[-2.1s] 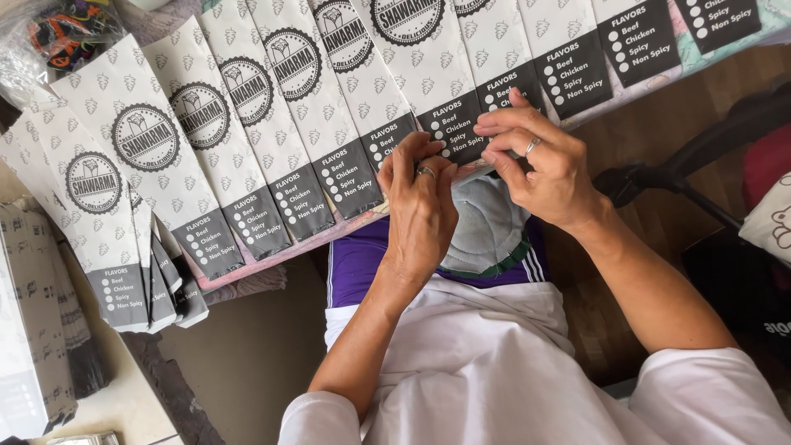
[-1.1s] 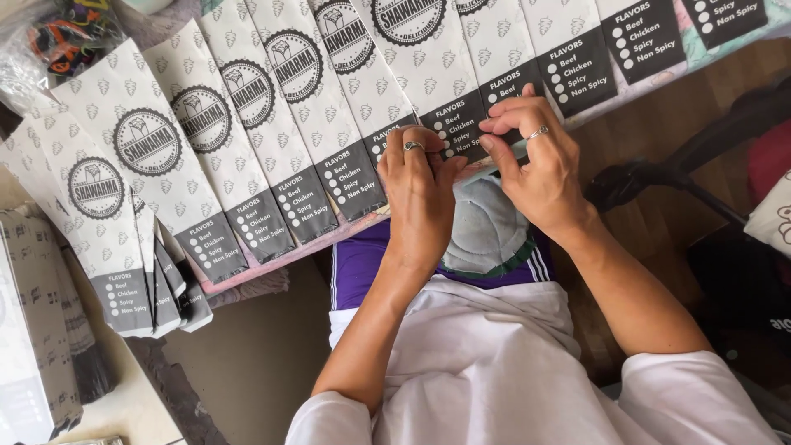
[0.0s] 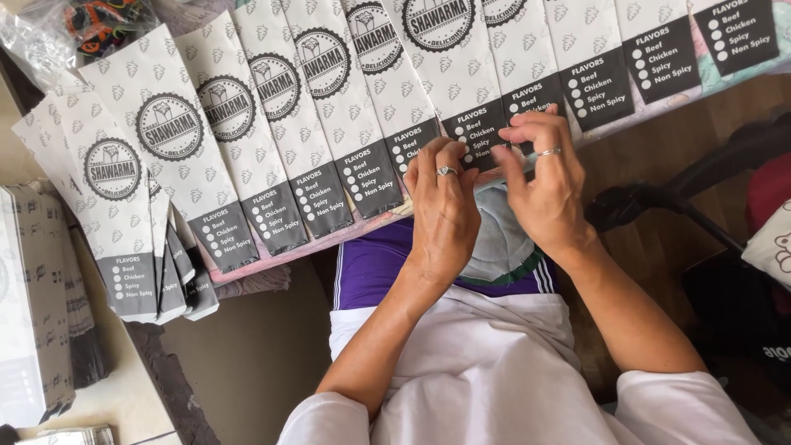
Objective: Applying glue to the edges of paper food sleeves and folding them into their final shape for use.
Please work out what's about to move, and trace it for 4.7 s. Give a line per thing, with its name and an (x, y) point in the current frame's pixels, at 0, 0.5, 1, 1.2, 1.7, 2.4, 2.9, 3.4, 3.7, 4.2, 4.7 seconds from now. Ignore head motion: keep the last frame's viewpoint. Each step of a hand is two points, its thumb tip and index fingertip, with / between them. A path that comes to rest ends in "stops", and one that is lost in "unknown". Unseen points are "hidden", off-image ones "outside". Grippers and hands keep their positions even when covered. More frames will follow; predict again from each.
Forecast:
shawarma paper sleeve: (394, 80) (394, 80) (398, 85) (399, 85) (397, 87) (395, 89) (390, 88) (383, 103) (378, 96) (371, 103) (371, 103)
left hand: (471, 170)/(465, 151) (415, 204)/(407, 188) (422, 200)/(419, 195) (421, 198)/(418, 197) (419, 187)/(408, 199) (437, 181)/(408, 172) (429, 184)/(408, 171) (404, 207)/(406, 192) (366, 226)/(354, 213) (377, 225)/(373, 220) (373, 209)/(370, 214)
right hand: (495, 142)/(510, 138) (472, 163)/(470, 142) (449, 186)/(447, 185) (448, 180)/(447, 181) (439, 171)/(455, 177) (441, 164)/(448, 162) (436, 164)/(447, 160) (433, 178)/(428, 171) (414, 192)/(407, 175) (397, 213)/(394, 208) (391, 200)/(403, 207)

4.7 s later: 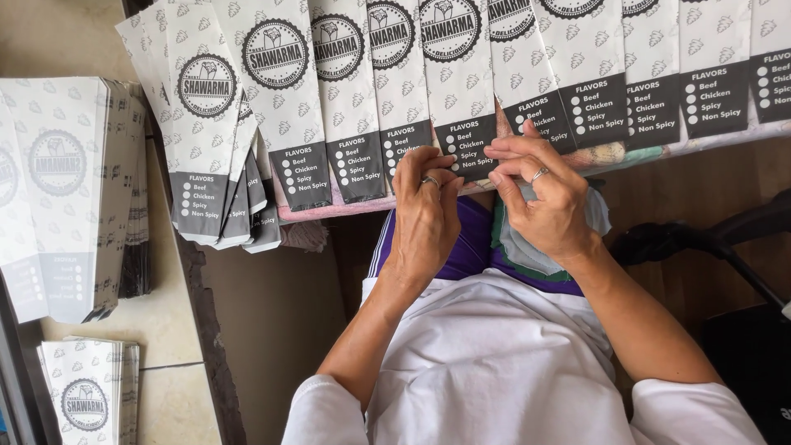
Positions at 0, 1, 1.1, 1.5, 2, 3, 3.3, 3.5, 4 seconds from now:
shawarma paper sleeve: (397, 78) (397, 78) (397, 78) (397, 78) (397, 78) (422, 74) stops
shawarma paper sleeve: (457, 70) (457, 69) (458, 69) (457, 69) (455, 64) (481, 60) stops
left hand: (457, 177)/(452, 181) (460, 170)/(448, 167) (455, 170)/(449, 168) (450, 170)/(451, 164) (440, 185)/(447, 171) (423, 192)/(419, 180) (420, 195)/(421, 191) (421, 189)/(419, 191) (422, 182)/(418, 188)
right hand: (488, 166)/(497, 176) (487, 156)/(496, 158) (493, 154)/(498, 159) (478, 162)/(495, 155) (500, 154)/(499, 152) (449, 187)/(445, 177) (449, 187)/(451, 184) (449, 182)/(453, 183) (449, 170)/(463, 179)

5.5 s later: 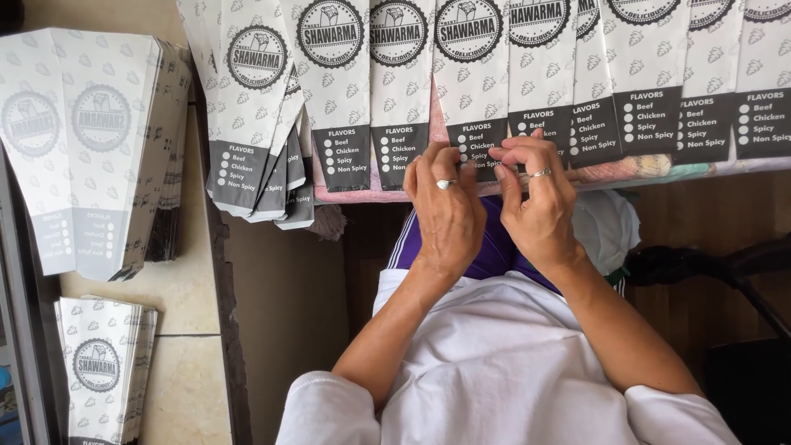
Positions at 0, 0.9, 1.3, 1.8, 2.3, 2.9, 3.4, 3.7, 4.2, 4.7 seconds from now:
shawarma paper sleeve: (400, 72) (400, 72) (427, 68) (421, 69) (423, 73) stops
left hand: (476, 165)/(460, 153) (440, 174)/(449, 155) (476, 168)/(450, 136) (418, 192)/(414, 169) (418, 194)/(420, 191) (418, 180)/(414, 188) (414, 181)/(411, 177) (429, 177)/(414, 169) (414, 173)/(401, 163) (430, 174)/(410, 162)
right hand: (496, 162)/(504, 165) (507, 161)/(501, 157) (501, 156)/(496, 132) (441, 189)/(441, 176) (450, 187)/(452, 187) (449, 175)/(457, 185) (440, 168)/(451, 170) stops

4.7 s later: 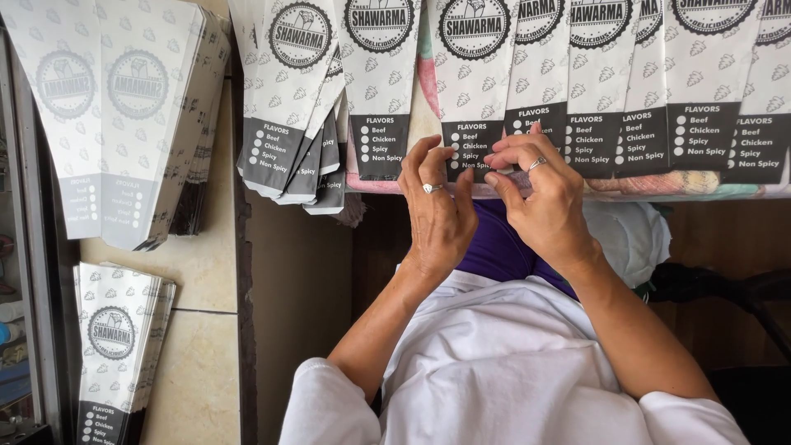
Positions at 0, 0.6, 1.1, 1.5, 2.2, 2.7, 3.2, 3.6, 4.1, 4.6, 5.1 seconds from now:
shawarma paper sleeve: (379, 58) (416, 54) (444, 58) (441, 65) (443, 69) (444, 68) (441, 67) (442, 66) (444, 64) (441, 57) (441, 57)
shawarma paper sleeve: (473, 66) (495, 62) (513, 61) stops
left hand: (467, 168)/(449, 154) (465, 159)/(441, 127) (427, 191)/(428, 156) (423, 188)/(425, 175) (427, 172)/(416, 178) (423, 165)/(408, 162) (416, 165)/(408, 160) (427, 163)/(403, 154) (409, 165)/(404, 156) (600, 267)/(615, 241) (598, 269)/(580, 257)
right hand: (483, 168)/(493, 164) (503, 171)/(498, 159) (452, 180)/(449, 163) (451, 183)/(454, 175) (455, 170)/(468, 182) (458, 171)/(473, 178) (452, 165)/(463, 166) (449, 164)/(462, 164) (466, 170)/(464, 164) (615, 256)/(629, 237) (615, 258)/(625, 259)

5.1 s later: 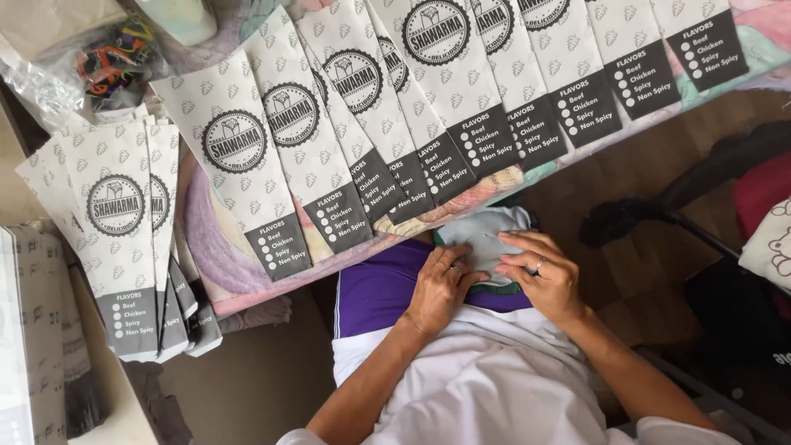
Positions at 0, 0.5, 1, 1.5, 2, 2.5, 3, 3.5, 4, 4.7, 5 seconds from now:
shawarma paper sleeve: (624, 22) (624, 22) (624, 22) (624, 22) (624, 22) (624, 22) (624, 22) (624, 22) (582, 10) hidden hidden
shawarma paper sleeve: (691, 9) (691, 9) (691, 9) (691, 9) (691, 9) (691, 9) (691, 9) (691, 9) outside hidden hidden
left hand: (489, 273)/(471, 268) (470, 268)/(463, 268) (479, 276)/(464, 246) (465, 273)/(456, 272) (466, 274)/(455, 268) (439, 264)/(421, 262) (441, 192)/(433, 187) (391, 191)/(372, 168) (313, 180)/(237, 148) (352, 125)/(312, 120) (340, 123)/(314, 119)
right hand: (489, 263)/(498, 260) (501, 260)/(504, 258) (506, 264)/(508, 230) (508, 257)/(522, 250) (505, 256)/(515, 243) (518, 217)/(517, 218) (453, 180)/(449, 174) (531, 106)/(538, 83) (559, 7)/outside (392, 134)/(435, 64) (391, 150)/(411, 93)

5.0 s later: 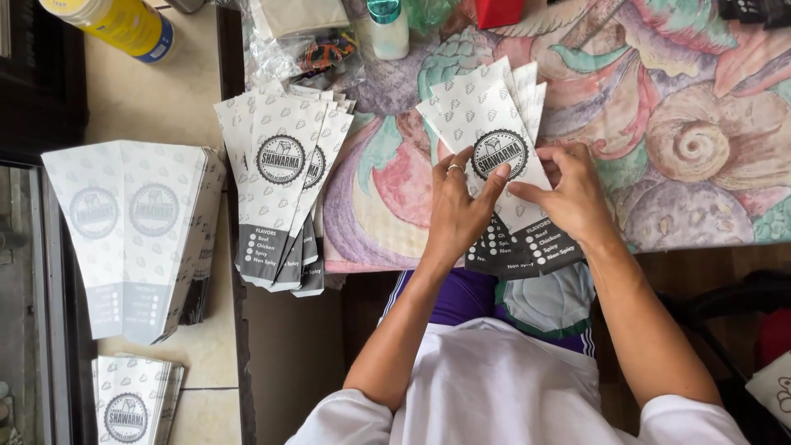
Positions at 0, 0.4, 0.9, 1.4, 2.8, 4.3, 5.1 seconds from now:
stack of shawarma paper sleeves: (504, 171) (515, 167) (486, 148) (483, 155) (510, 187) stops
left hand: (506, 172)/(469, 155) (497, 174)/(465, 156) (481, 169)/(459, 136) (464, 167)/(444, 139) (451, 185)/(429, 147) stops
right hand: (510, 195)/(540, 157) (516, 192)/(540, 118) (553, 178)/(546, 172) (546, 236)/(588, 160) (623, 203)/(627, 199) (613, 187)/(634, 173) (627, 191)/(627, 182)

